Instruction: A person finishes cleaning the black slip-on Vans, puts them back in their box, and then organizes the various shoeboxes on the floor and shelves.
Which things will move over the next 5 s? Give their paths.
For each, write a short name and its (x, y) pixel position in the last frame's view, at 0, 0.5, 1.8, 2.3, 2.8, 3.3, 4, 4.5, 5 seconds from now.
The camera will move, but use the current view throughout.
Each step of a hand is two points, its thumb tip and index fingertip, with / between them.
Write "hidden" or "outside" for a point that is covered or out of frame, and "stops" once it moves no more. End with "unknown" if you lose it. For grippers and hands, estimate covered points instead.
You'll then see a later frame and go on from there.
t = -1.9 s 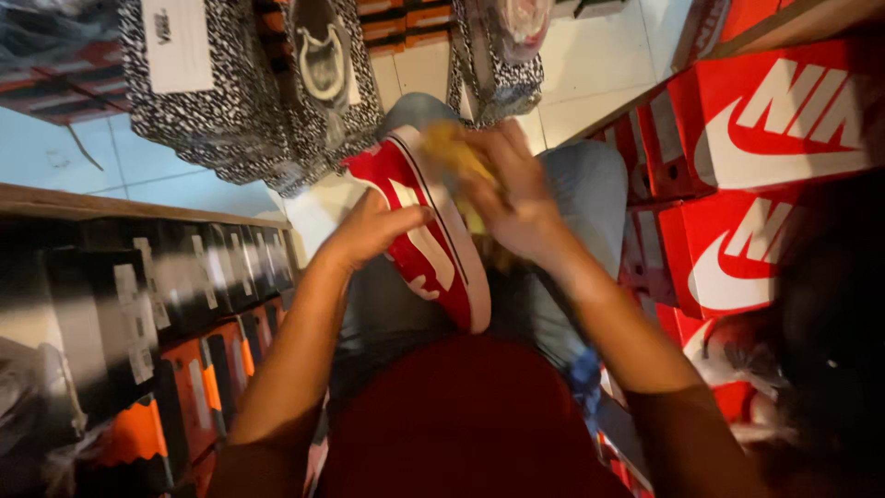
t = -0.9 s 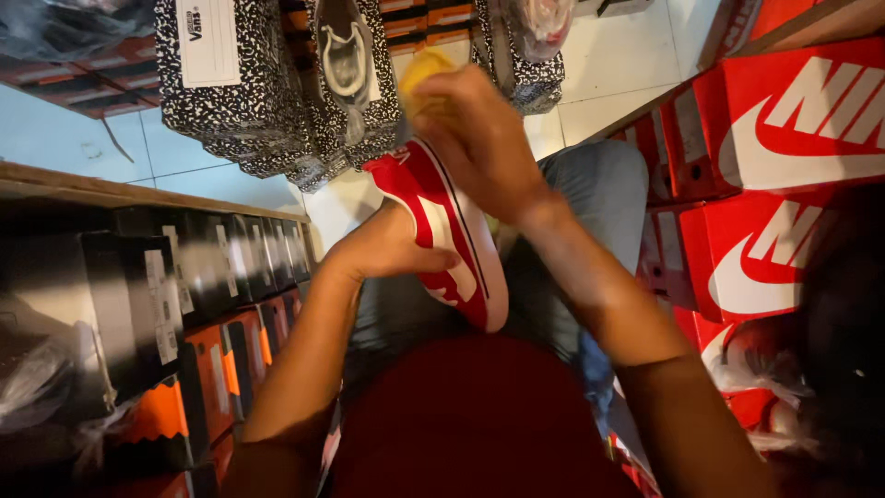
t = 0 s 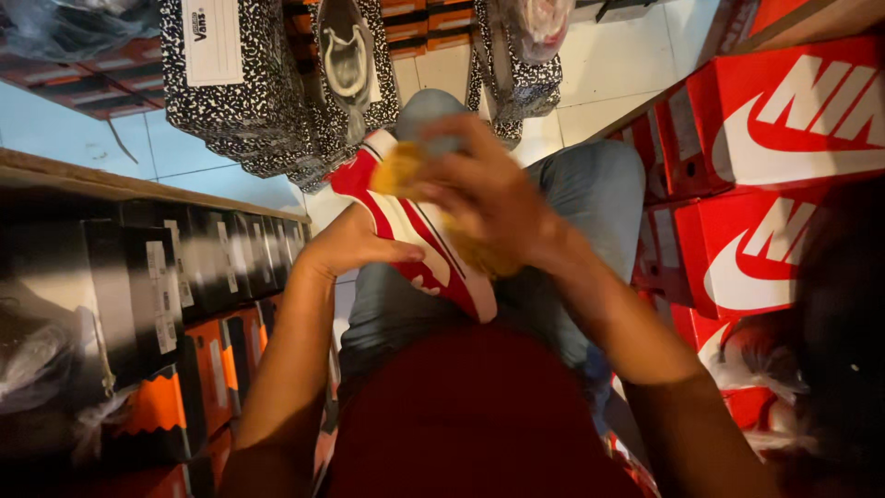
red and white sneaker: (415, 228) (406, 220) (422, 216) (422, 215) (400, 196) (401, 204) (400, 176) (444, 169) (420, 185)
yellow cloth: (401, 170) (429, 229) (496, 217) (467, 191) (479, 161) (473, 162) (467, 117) (464, 42) (471, 77)
left hand: (419, 269)/(427, 209) (417, 267)/(421, 207) (412, 229)/(403, 199) (422, 246)/(405, 203) (399, 202)/(377, 183) (414, 232)/(400, 215) (392, 180)/(389, 177) (408, 197)/(427, 192) (391, 178)/(412, 180)
right hand: (436, 208)/(420, 195) (431, 252)/(424, 247) (511, 254)/(492, 240) (462, 194)/(458, 186) (479, 198)/(472, 172) (447, 168)/(438, 163) (469, 128)/(463, 120) (502, 51)/(478, 43) (479, 133)/(468, 97)

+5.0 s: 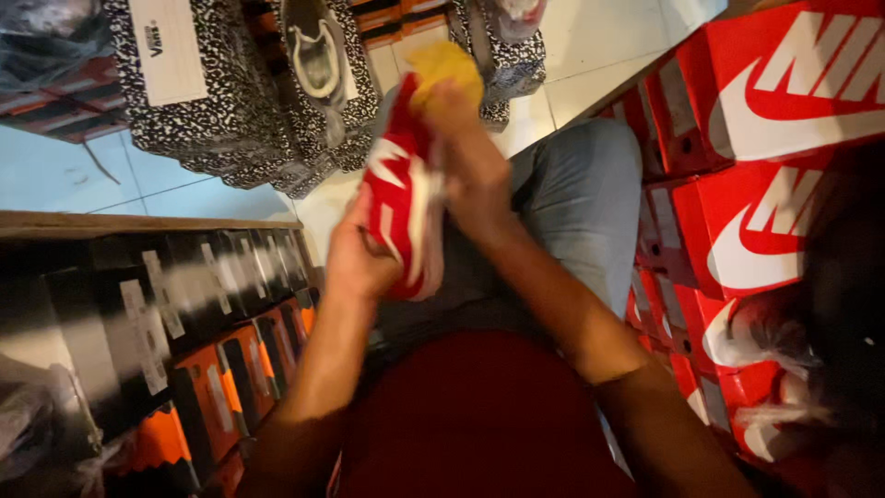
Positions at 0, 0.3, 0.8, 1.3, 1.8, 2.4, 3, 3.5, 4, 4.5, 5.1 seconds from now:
red and white sneaker: (405, 191) (392, 189) (395, 179) (396, 181) (385, 179) (393, 177) (408, 182) (389, 183) stops
yellow cloth: (445, 76) (434, 155) (448, 143) (418, 145) (429, 158) (438, 187) (444, 191) (414, 200) (426, 221) (429, 236) (453, 307)
left hand: (373, 187)/(396, 186) (360, 178)/(380, 184) (356, 172)/(381, 179) (362, 174)/(387, 176) (345, 177)/(370, 182) (352, 175)/(378, 175) (372, 174)/(396, 183) (360, 176)/(385, 180) (344, 175)/(368, 182) (345, 171)/(370, 178) (349, 170)/(371, 178)
right hand: (459, 137)/(444, 98) (437, 219)/(418, 205) (451, 84)/(444, 55) (435, 180)/(408, 149) (449, 180)/(434, 147) (434, 189)/(432, 162) (430, 172)/(428, 139) (421, 205)/(408, 186) (427, 226)/(410, 190) (448, 279)/(417, 245) (438, 304)/(424, 293)

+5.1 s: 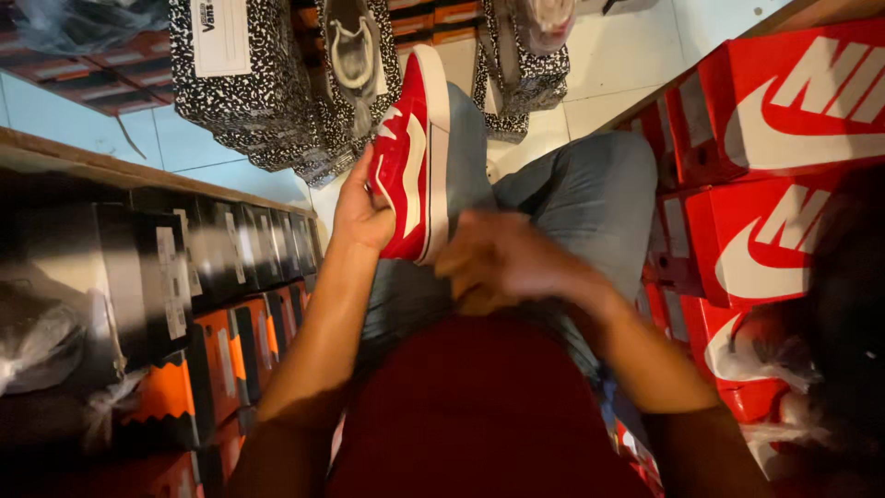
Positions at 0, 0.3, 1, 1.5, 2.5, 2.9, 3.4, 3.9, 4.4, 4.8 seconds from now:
red and white sneaker: (413, 158) (416, 160) (425, 159) (401, 144) (415, 199) (435, 156) (395, 109) (394, 104) (388, 101) (394, 108)
yellow cloth: (467, 277) (414, 152) (442, 159) (439, 152) (443, 133) (459, 61) (447, 139) (450, 85) (445, 92) (482, 153)
left hand: (377, 147)/(397, 157) (381, 144)/(403, 155) (429, 244)/(419, 219) (413, 180)/(417, 210) (416, 177)/(424, 160) (471, 164)/(459, 133) (393, 85)/(394, 63) (383, 56)/(385, 35) (364, 46)/(367, 36) (368, 49)/(372, 41)
right hand: (453, 272)/(441, 261) (397, 189)/(407, 135) (420, 185)/(420, 139) (435, 183)/(423, 162) (479, 169)/(433, 149) (464, 65)/(434, 35) (450, 166)/(427, 145) (438, 131)/(431, 91) (434, 152)/(435, 108) (480, 180)/(460, 146)

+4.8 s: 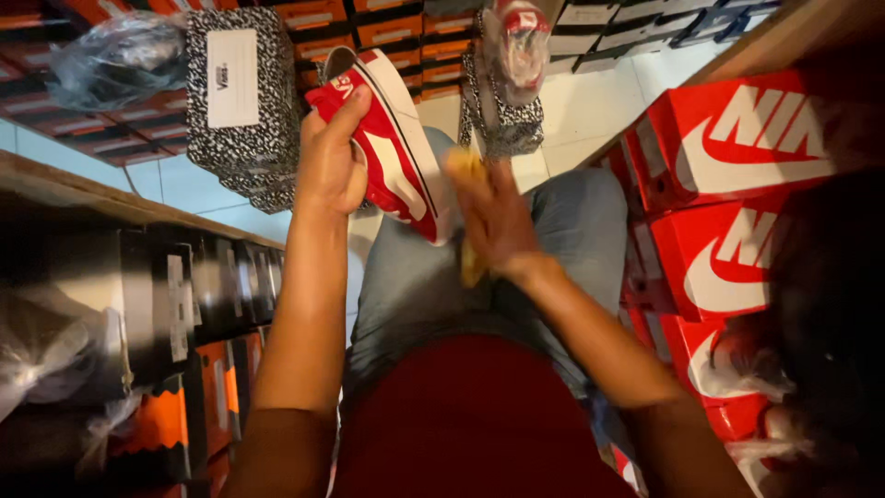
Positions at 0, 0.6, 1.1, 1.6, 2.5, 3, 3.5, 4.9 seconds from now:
red and white sneaker: (390, 149) (379, 151) (394, 152) (377, 158) (353, 200) (357, 203) (372, 198) (348, 197)
yellow cloth: (467, 187) (491, 149) (511, 110) (519, 246) (382, 196) (417, 213) (393, 176) (398, 214)
left hand: (369, 102)/(372, 96) (356, 104)/(358, 100) (360, 94)/(382, 92) (288, 86)/(358, 86) (301, 155)/(329, 152) (285, 153)/(312, 157) (347, 138)/(355, 154) (288, 146)/(319, 152)
right hand: (467, 211)/(448, 181) (425, 150)/(407, 111) (444, 133)/(428, 101) (481, 199)/(459, 200) (381, 142)/(363, 121) (413, 206)/(412, 190) (403, 143)/(375, 135) (383, 231)/(355, 223)

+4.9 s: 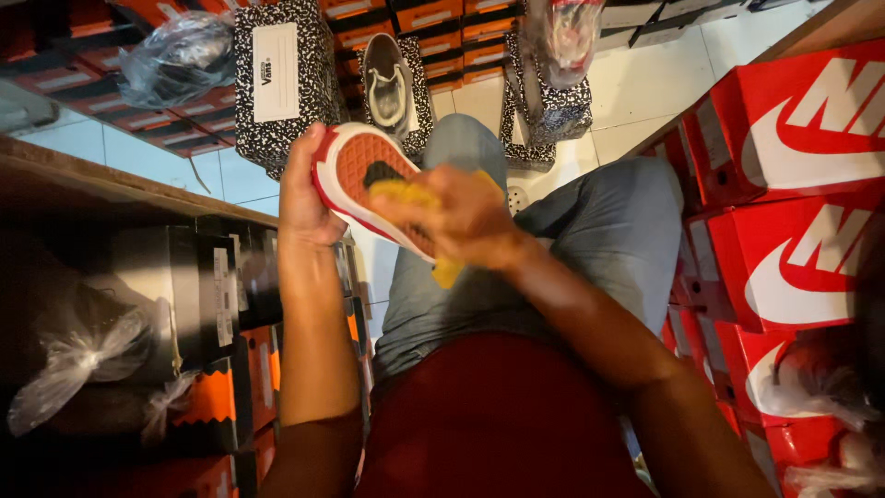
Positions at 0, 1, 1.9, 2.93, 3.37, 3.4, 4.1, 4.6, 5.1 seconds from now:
red and white sneaker: (376, 187) (365, 185) (377, 180) (373, 186) (343, 183) (341, 182) (359, 203) (361, 202) (338, 204)
yellow cloth: (422, 205) (437, 182) (414, 168) (464, 232) (334, 177) (332, 179) (349, 173) (369, 176) (391, 210)
left hand: (317, 137)/(347, 142) (314, 135)/(344, 141) (306, 119)/(331, 132) (284, 136)/(310, 147) (277, 152)/(312, 149) (277, 154)/(312, 151) (303, 151)/(331, 153) (300, 151)/(331, 156) (264, 180)/(298, 178)
right hand: (407, 222)/(379, 214) (402, 207)/(372, 168) (417, 194)/(400, 148) (488, 255)/(446, 255) (323, 213)/(273, 189) (332, 211)/(290, 190) (361, 198)/(336, 186) (381, 223)/(366, 183) (394, 233)/(352, 217)

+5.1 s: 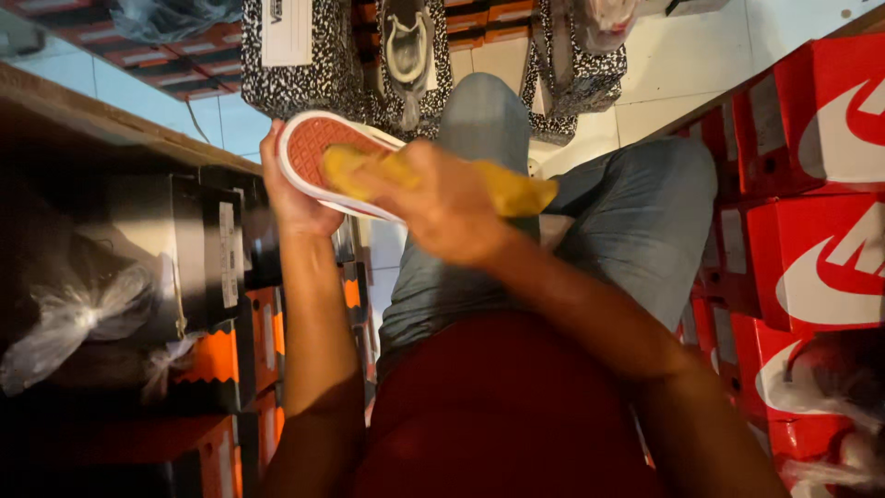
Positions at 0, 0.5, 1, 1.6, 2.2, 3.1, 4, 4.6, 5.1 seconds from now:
red and white sneaker: (353, 166) (375, 183) (375, 183) (376, 183) (374, 179) (371, 172) (372, 217) (390, 214) (389, 207)
yellow cloth: (415, 177) (499, 172) (502, 194) (514, 175) (331, 154) (331, 180) (484, 205) (477, 224) (506, 214)
left hand: (274, 133)/(311, 134) (275, 149)/(307, 154) (277, 151)/(310, 152) (273, 152)/(306, 149) (280, 147)/(318, 135) (264, 151)/(311, 149) (256, 199)/(293, 192) (319, 210)/(325, 188) (310, 199)/(327, 179)
right hand: (416, 203)/(373, 181) (497, 198)/(480, 181) (522, 218)/(498, 213) (527, 198)/(505, 185) (353, 212)/(328, 165) (370, 223)/(338, 205) (501, 230)/(480, 199) (503, 248)/(467, 231) (527, 238)/(491, 211)

